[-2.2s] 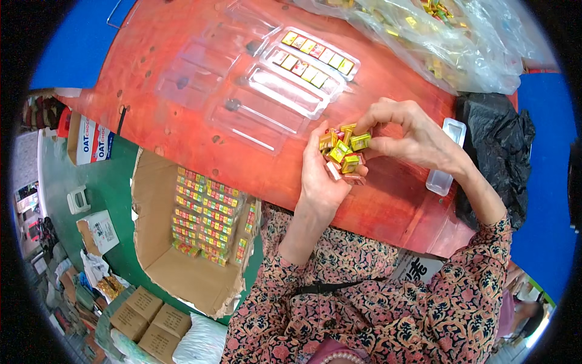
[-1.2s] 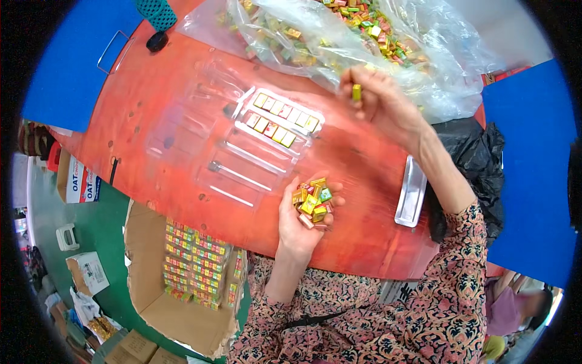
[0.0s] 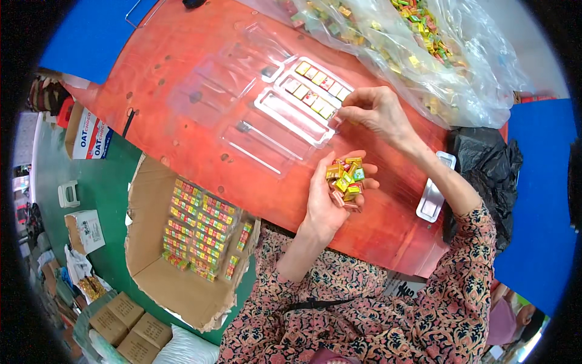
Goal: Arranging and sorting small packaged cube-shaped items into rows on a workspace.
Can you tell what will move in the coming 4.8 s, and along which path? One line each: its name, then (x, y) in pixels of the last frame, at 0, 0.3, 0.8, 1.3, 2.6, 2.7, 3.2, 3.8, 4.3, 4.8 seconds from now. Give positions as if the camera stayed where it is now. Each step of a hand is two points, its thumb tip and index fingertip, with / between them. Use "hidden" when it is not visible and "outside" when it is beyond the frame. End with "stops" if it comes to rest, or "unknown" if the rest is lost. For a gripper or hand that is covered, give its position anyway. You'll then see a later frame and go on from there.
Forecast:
handful of small wrapped cubes: (346, 180) (345, 181) (346, 181) (346, 182) (334, 173) (337, 174) (338, 176) stops
red wrapped cube: hidden hidden hidden hidden hidden hidden (358, 179) (325, 111) (327, 107) (325, 115)
left hand: (328, 153)/(362, 152) (327, 154)/(361, 153) (329, 153)/(362, 152) (328, 153)/(363, 152) (316, 152)/(343, 145) (318, 153)/(344, 146) (320, 153)/(349, 147) (321, 153)/(351, 146) stops
right hand: (346, 108)/(344, 109) (334, 112)/(336, 113) (338, 118)/(336, 113) (341, 106)/(336, 110) (356, 198)/(356, 174) (357, 197)/(358, 174) (362, 194)/(372, 175) (332, 115)/(336, 107) (337, 111)/(338, 104) (340, 114)/(334, 108)

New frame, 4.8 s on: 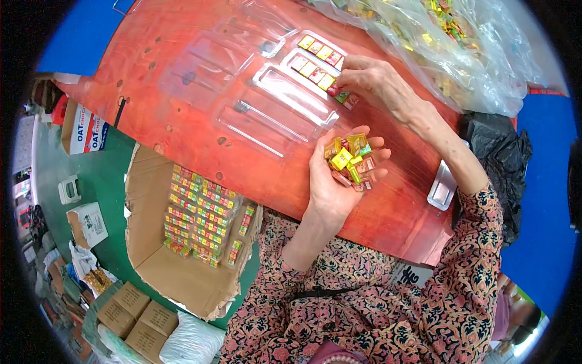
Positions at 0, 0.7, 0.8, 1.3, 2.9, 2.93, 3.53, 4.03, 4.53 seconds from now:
handful of small wrapped cubes: (349, 160) (350, 160) (351, 160) (348, 158) (318, 180) (318, 180) (323, 175) stops
left hand: (330, 132)/(364, 127) (331, 132)/(365, 127) (332, 132)/(366, 128) (329, 130)/(362, 126) (297, 155)/(329, 149) (297, 156)/(328, 149) (302, 150)/(336, 140) (302, 148)/(332, 142) (298, 148)/(324, 143)
right hand: (348, 91)/(342, 85) (345, 90)/(345, 84) (346, 91)/(348, 85) (354, 93)/(360, 89) (292, 77)/(290, 68) (289, 78)/(288, 69) (291, 82)/(293, 75) (330, 161)/(327, 155) (329, 153)/(324, 146)

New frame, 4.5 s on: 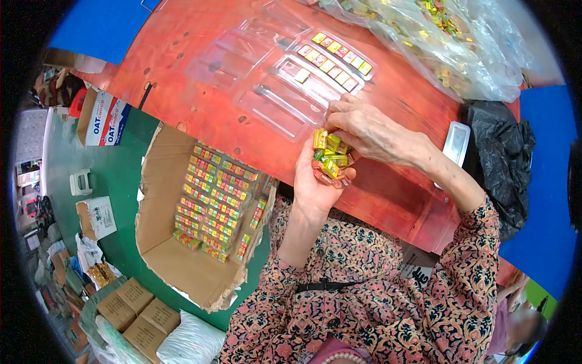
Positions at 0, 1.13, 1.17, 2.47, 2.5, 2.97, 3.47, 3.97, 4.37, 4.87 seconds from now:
handful of small wrapped cubes: (331, 156) (336, 156) (335, 157) (335, 160) (335, 160) (338, 172) (341, 163) (340, 160) (334, 156) (337, 150)
gold wrapped cube: hidden hidden hidden (350, 112) (349, 115) hidden hidden hidden (379, 130) (378, 172)
green wrapped cube: hidden hidden hidden (319, 152) (319, 152) (323, 153) (317, 91) (313, 89) stops
left hand: (310, 134)/(334, 128) (316, 134)/(344, 125) (316, 134)/(344, 126) (309, 135)/(343, 126) (309, 135)/(343, 126) (302, 137)/(334, 131) (310, 133)/(355, 133) (310, 132)/(354, 131) (312, 134)/(344, 128) (316, 132)/(339, 115)
right hand: (338, 137)/(334, 131) (323, 89)/(322, 81) (324, 94)/(324, 85) (353, 104)/(344, 109) (354, 104)/(344, 109) (328, 158)/(327, 146) (325, 92)/(325, 81) (328, 84)/(329, 85) (357, 147)/(358, 140) (358, 178)/(359, 162)

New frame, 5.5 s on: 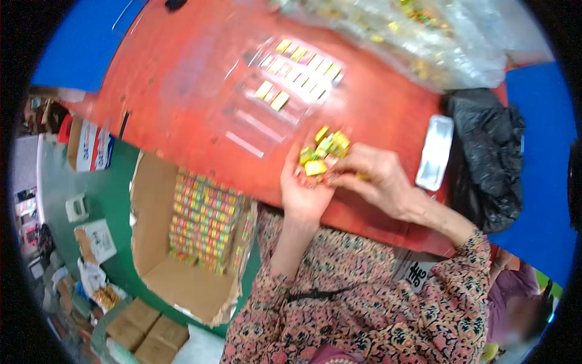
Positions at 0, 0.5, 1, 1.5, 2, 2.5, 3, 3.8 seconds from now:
gold wrapped cube: (362, 176) (429, 80) (359, 164) (344, 142) (328, 120) hidden hidden (302, 108)
red wrapped cube: hidden hidden (324, 170) (316, 147) (306, 121) (295, 107) stops
left hand: (298, 142)/(321, 119) (299, 142)/(323, 131) (299, 143)/(319, 122) (304, 144)/(326, 123) (301, 144)/(319, 128) (306, 143)/(324, 125) (307, 141)/(329, 122) (308, 143)/(328, 124)
right hand: (340, 184)/(342, 169) (393, 81)/(391, 74) (339, 174)/(338, 164) (344, 177)/(332, 166) (309, 136)/(313, 122) (300, 115)/(309, 108) (309, 101)/(309, 105) (300, 115)/(300, 101)

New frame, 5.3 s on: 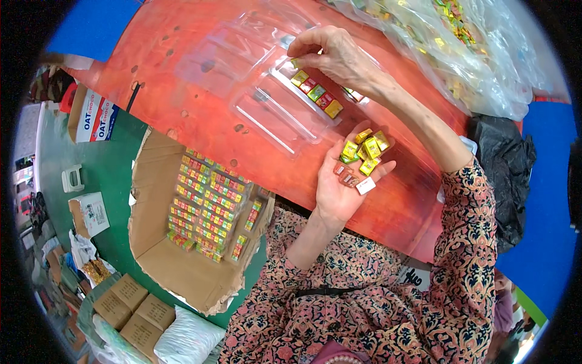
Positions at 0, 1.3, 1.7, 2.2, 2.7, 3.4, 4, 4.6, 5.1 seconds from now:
yellow wrapped cube: (296, 63) hidden hidden (372, 102) hidden hidden (388, 105) hidden hidden
green wrapped cube: (348, 158) (346, 158) (348, 159) (353, 113) (287, 71) (291, 77) stops
red wrapped cube: hidden hidden hidden hidden (364, 186) (365, 186) (364, 185) (323, 121) (285, 71)
left hand: (340, 139)/(367, 123) (327, 141)/(351, 128) (321, 139)/(355, 127) (330, 136)/(364, 122) (337, 136)/(370, 123) (337, 137)/(371, 125) (330, 135)/(367, 122) (330, 137)/(362, 123) (337, 137)/(369, 125)
right hand: (298, 61)/(295, 52) (358, 165)/(359, 147) (361, 167)/(349, 153) (356, 127)/(350, 118) (296, 72)/(287, 62) (298, 76)/(294, 69) (373, 134)/(370, 123) (335, 107)/(337, 96) (294, 69)/(294, 61)

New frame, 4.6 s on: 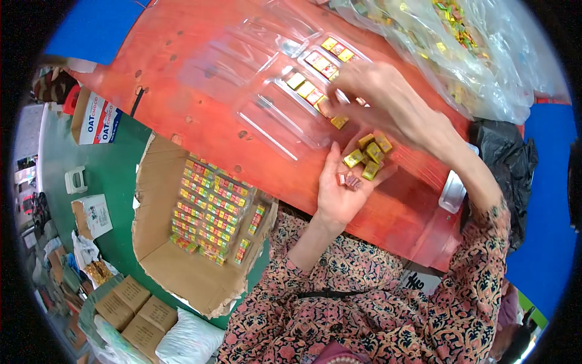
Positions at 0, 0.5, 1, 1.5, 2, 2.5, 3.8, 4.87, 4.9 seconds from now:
handful of small wrapped cubes: (366, 159) (372, 160) (373, 161) (366, 160) (307, 182) (303, 176) (307, 171) stops
yellow wrapped cube: hidden hidden hidden (361, 77) (299, 98) (284, 103) stops
red wrapped cube: (331, 126) (295, 75) stops
left hand: (337, 142)/(369, 128) (343, 141)/(375, 130) (345, 144)/(378, 133) (337, 144)/(370, 131) (278, 175)/(307, 150) (273, 171)/(303, 146) stops
right hand: (342, 112)/(344, 101) (301, 74)/(302, 65) (304, 77)/(303, 70) (358, 78)/(349, 66) (301, 96)/(300, 88) (287, 100)/(279, 95) (300, 142)/(300, 128) (307, 125)/(309, 118) (306, 124)/(308, 117)

